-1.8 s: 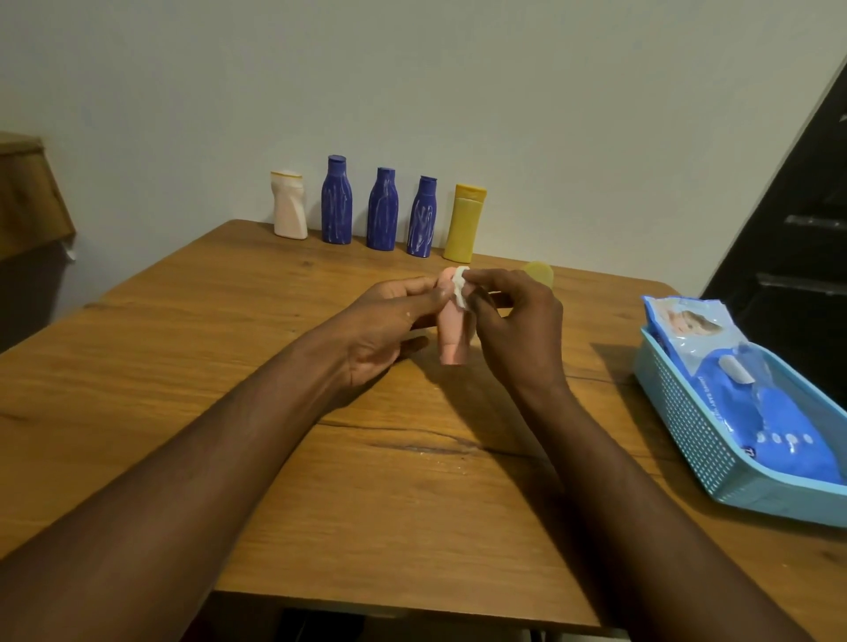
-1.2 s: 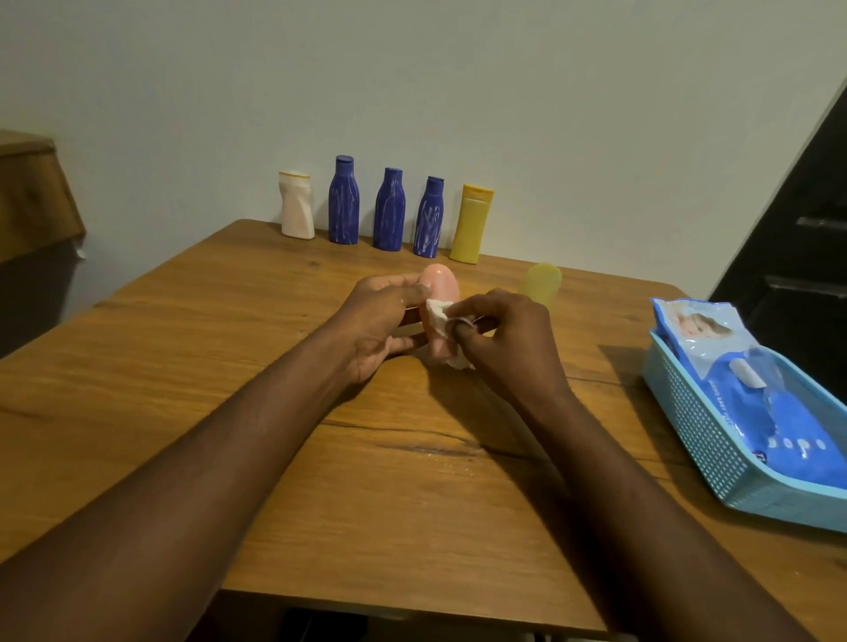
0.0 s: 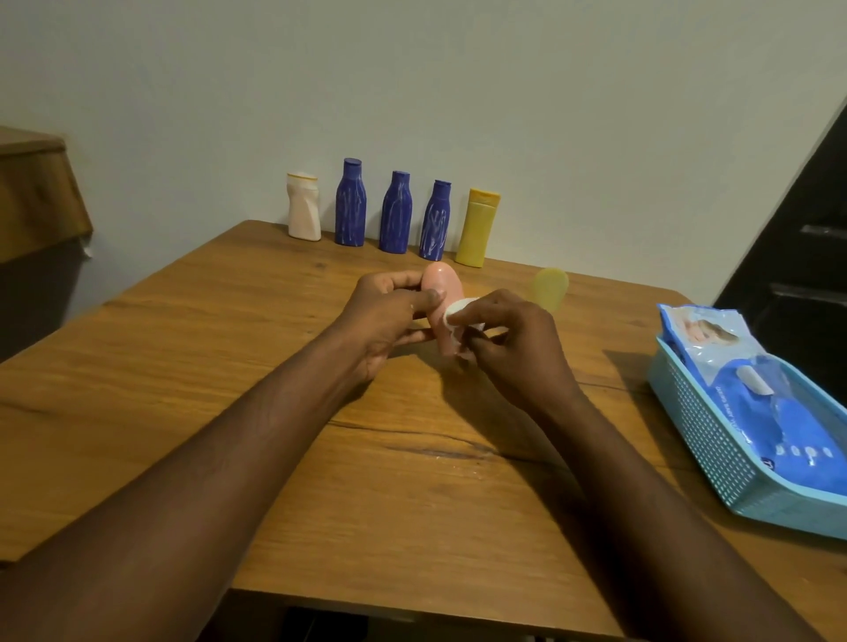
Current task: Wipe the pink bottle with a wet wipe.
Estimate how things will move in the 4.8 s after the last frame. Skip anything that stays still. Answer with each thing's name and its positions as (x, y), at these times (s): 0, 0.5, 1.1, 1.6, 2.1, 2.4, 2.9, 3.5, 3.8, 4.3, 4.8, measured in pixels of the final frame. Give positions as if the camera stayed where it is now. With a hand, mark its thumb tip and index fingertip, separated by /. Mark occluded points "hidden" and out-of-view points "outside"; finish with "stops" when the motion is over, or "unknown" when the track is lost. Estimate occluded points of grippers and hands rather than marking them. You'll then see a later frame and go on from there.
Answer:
pink bottle: (443, 303) (435, 295) (431, 303) (431, 303) (424, 291) (431, 290) (450, 278) (461, 310) (457, 317) (451, 311) (457, 314)
white wet wipe: (457, 312) (455, 307) (452, 319) (453, 319) (448, 302) (459, 331) (463, 325) (469, 299) (466, 296) (474, 295) (483, 312)
left hand: (441, 299)/(437, 279) (429, 292)/(419, 278) (426, 295)/(418, 297) (424, 295)/(417, 298) (419, 286)/(401, 283) (423, 281)/(409, 280) (439, 273)/(422, 253) (455, 297)/(458, 284) (454, 300)/(463, 284) (452, 297)/(458, 263) (461, 302)/(467, 265)
right hand: (463, 333)/(450, 313) (454, 337)/(442, 318) (461, 317)/(447, 292) (463, 319)/(451, 297) (457, 333)/(435, 313) (464, 303)/(454, 289) (481, 314)/(472, 300) (480, 291)/(469, 275) (475, 299)/(471, 269) (490, 310)/(474, 268) (498, 304)/(486, 277)

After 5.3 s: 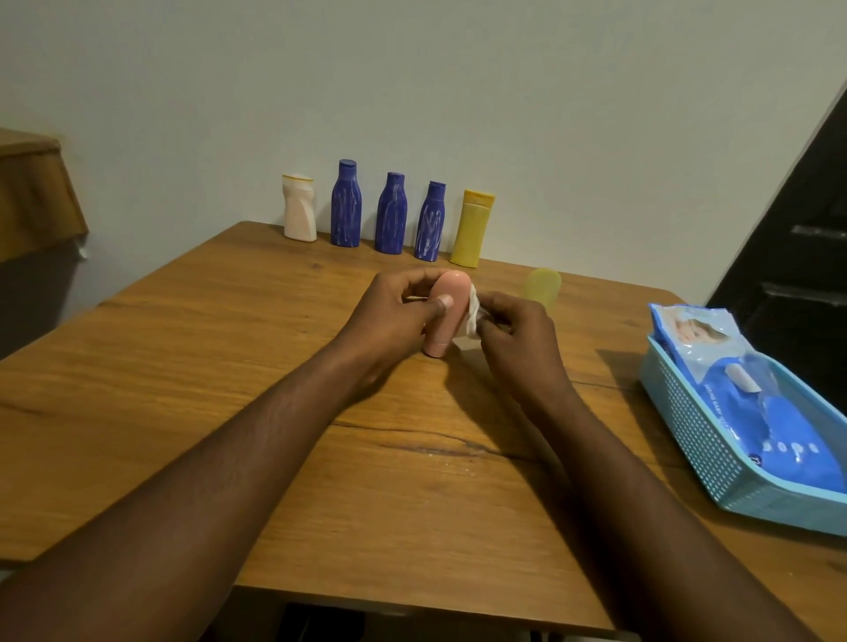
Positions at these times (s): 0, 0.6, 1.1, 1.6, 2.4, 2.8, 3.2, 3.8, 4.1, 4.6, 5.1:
pink bottle: (447, 312) (443, 302) (459, 313) (429, 294) (458, 310) (466, 319) (458, 319) (474, 319) (477, 301) (490, 293) (494, 293)
white wet wipe: (472, 312) (460, 305) (471, 296) (446, 326) (470, 293) (478, 298) (478, 314) (508, 341) (525, 333) (547, 324) (539, 313)
left hand: (444, 301)/(449, 267) (447, 277)/(445, 263) (463, 276)/(471, 285) (426, 267)/(418, 273) (448, 278)/(454, 282) (459, 287)/(469, 292) (458, 287)/(464, 290) (490, 310)/(472, 275) (498, 290)/(474, 258) (509, 282)/(483, 259) (512, 290)/(487, 261)
right hand: (480, 313)/(459, 293) (468, 296)/(460, 276) (478, 282)/(473, 274) (454, 318)/(449, 308) (482, 291)/(469, 283) (488, 288)/(478, 277) (486, 308)/(471, 306) (510, 301)/(503, 313) (538, 291)/(530, 303) (570, 288)/(559, 293) (558, 289)/(552, 282)

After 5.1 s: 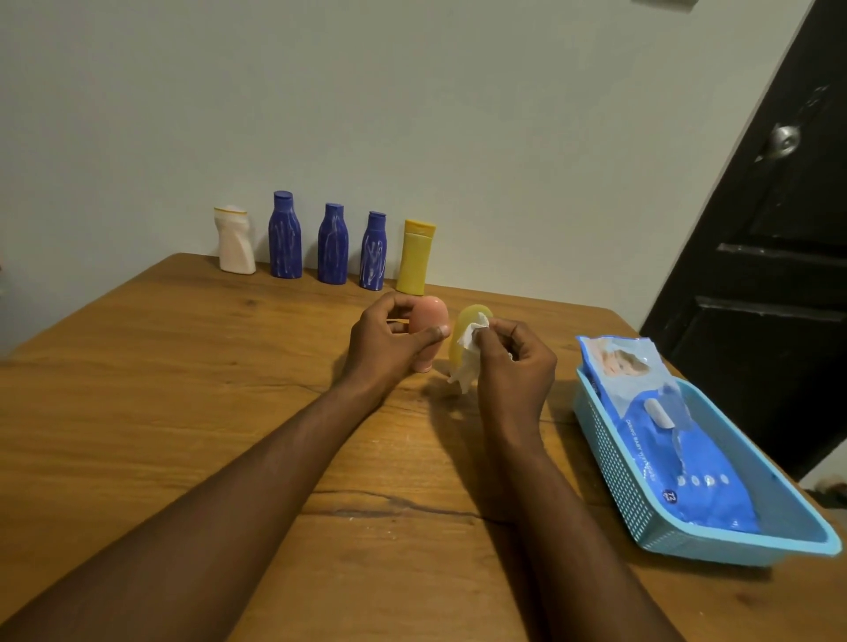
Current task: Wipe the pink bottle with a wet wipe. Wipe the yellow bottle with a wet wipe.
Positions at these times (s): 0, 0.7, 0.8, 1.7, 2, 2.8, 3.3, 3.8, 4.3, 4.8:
white wet wipe: (468, 353) (466, 300) (466, 275) (451, 242) (452, 252) (416, 202) (405, 359) (396, 357) (367, 350) (368, 344)
yellow flat bottle with yellow cap: (416, 257) (416, 257) (416, 257) (416, 257) (422, 252) (372, 208) (364, 391) stops
left hand: (445, 328)/(420, 298) (417, 320)/(389, 280) (415, 292)/(393, 255) (426, 236)/(420, 208) (433, 239)/(427, 222) (390, 156)/(377, 134) (367, 337)/(353, 308) (373, 363)/(371, 337) (357, 361)/(364, 338) (361, 360)/(370, 338)
right hand: (486, 329)/(480, 321) (480, 276)/(477, 268) (482, 253)/(478, 242) (455, 227)/(451, 224) (456, 238)/(452, 235) (428, 169)/(416, 162) (404, 325)/(396, 309) (387, 351)/(385, 326) (363, 360)/(346, 329) (372, 354)/(365, 324)

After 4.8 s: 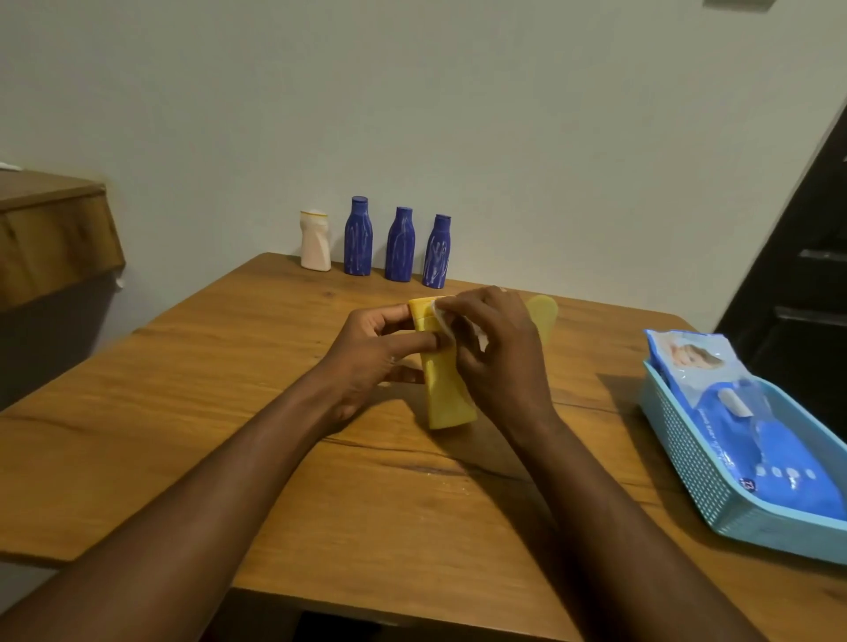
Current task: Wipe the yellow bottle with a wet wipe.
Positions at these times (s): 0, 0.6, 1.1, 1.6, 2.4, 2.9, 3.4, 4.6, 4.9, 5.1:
white wet wipe: (445, 322) (460, 294) (463, 307) (463, 329) (429, 309) (422, 310) (464, 321) (434, 356) (422, 378) (441, 341)
yellow flat bottle with yellow cap: (443, 364) (438, 368) (444, 353) (428, 334) (412, 341) (409, 342) (424, 326) (407, 344) (389, 338) (412, 356)
left hand: (438, 335)/(445, 318) (433, 338)/(443, 312) (449, 338)/(449, 304) (439, 341)/(436, 288) (427, 342)/(426, 298) (426, 343)/(427, 304) (437, 339)/(434, 287) (404, 311)/(394, 286) (387, 304)/(374, 289) (415, 321)/(414, 305)
right hand: (448, 331)/(443, 303) (422, 352)/(410, 323) (459, 312)/(457, 287) (464, 320)/(460, 291) (425, 344)/(420, 304) (424, 340)/(414, 303) (478, 299)/(473, 277) (436, 336)/(427, 325) (422, 353)/(410, 345) (444, 322)/(435, 307)

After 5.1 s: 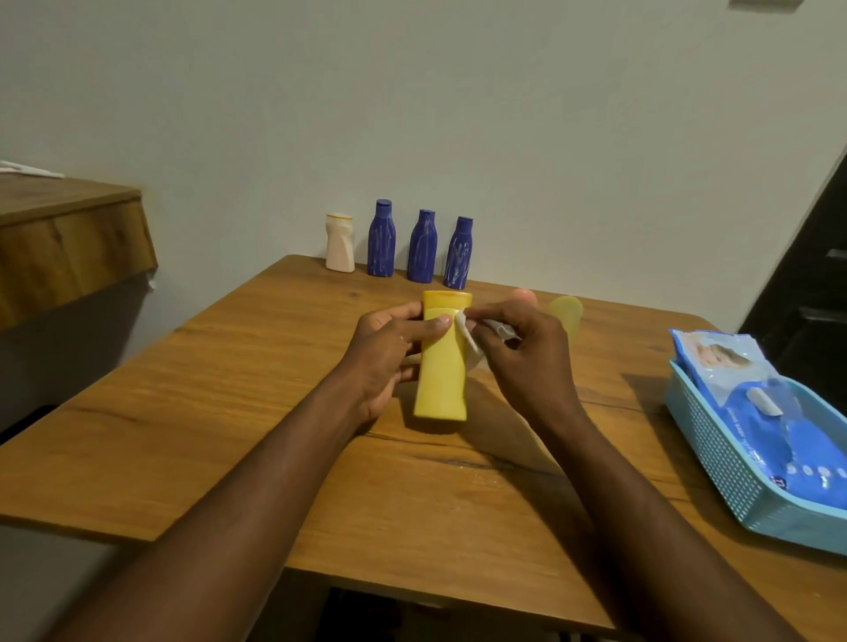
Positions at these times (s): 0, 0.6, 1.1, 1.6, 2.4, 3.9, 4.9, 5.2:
white wet wipe: (471, 340) (462, 349) (443, 401) (474, 339) (459, 346) (453, 405) (469, 395) (445, 364)
yellow flat bottle with yellow cap: (443, 355) (441, 366) (427, 358) (450, 372) (446, 371) (425, 345) (425, 352) (426, 354)
left hand: (447, 321)/(444, 306) (447, 323)/(437, 316) (427, 309)/(408, 307) (447, 317)/(441, 320) (440, 309)/(434, 313) (410, 299)/(397, 306) (406, 302)/(391, 307) (411, 307)/(398, 310)
right hand: (475, 322)/(466, 308) (457, 341)/(448, 330) (440, 385)/(426, 378) (463, 330)/(461, 322) (450, 357)/(440, 340) (443, 395)/(433, 391) (457, 377)/(449, 372) (440, 382)/(420, 373)

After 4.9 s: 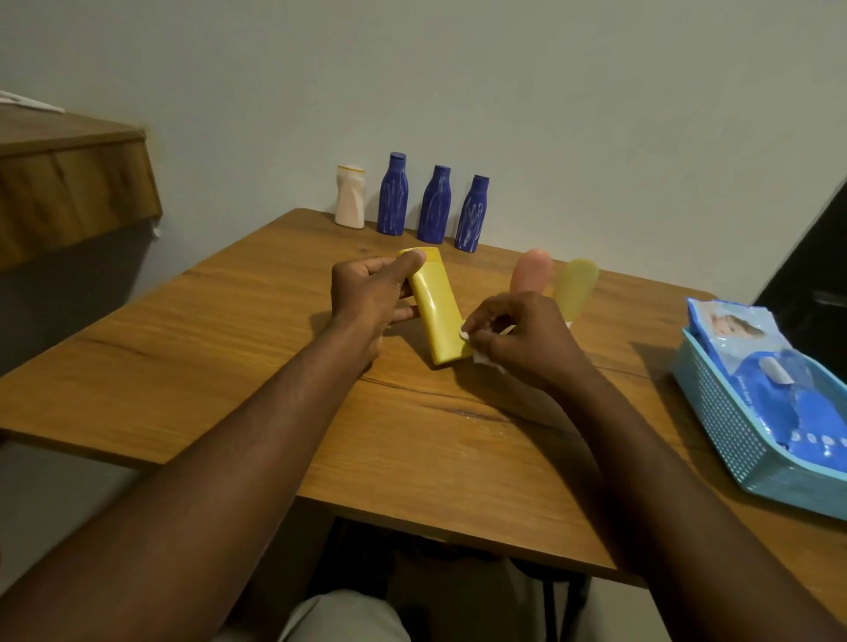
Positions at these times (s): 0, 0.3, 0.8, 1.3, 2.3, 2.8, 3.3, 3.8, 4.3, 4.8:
white wet wipe: (479, 349) (458, 316) (469, 313) (479, 320) (482, 329) (493, 287) (482, 296) (489, 285) (489, 275) (498, 263)
yellow flat bottle with yellow cap: (437, 306) (438, 308) (448, 315) (454, 316) (462, 324) (473, 309) (465, 300) (470, 309) (469, 307) (466, 314)
left hand: (421, 253)/(405, 257) (425, 258)/(411, 261) (433, 264)/(423, 268) (439, 265)/(429, 267) (451, 268)/(442, 272) (465, 269)/(479, 267) (470, 277)/(473, 256) (477, 285)/(481, 264) (482, 290)/(479, 265) (497, 295)/(474, 267)
right hand: (468, 332)/(460, 326) (451, 334)/(432, 323) (452, 312)/(441, 295) (475, 304)/(455, 290) (474, 308)/(464, 300) (502, 270)/(496, 258) (494, 280)/(486, 269) (489, 277)/(482, 262) (490, 277)/(482, 258) (505, 266)/(502, 243)

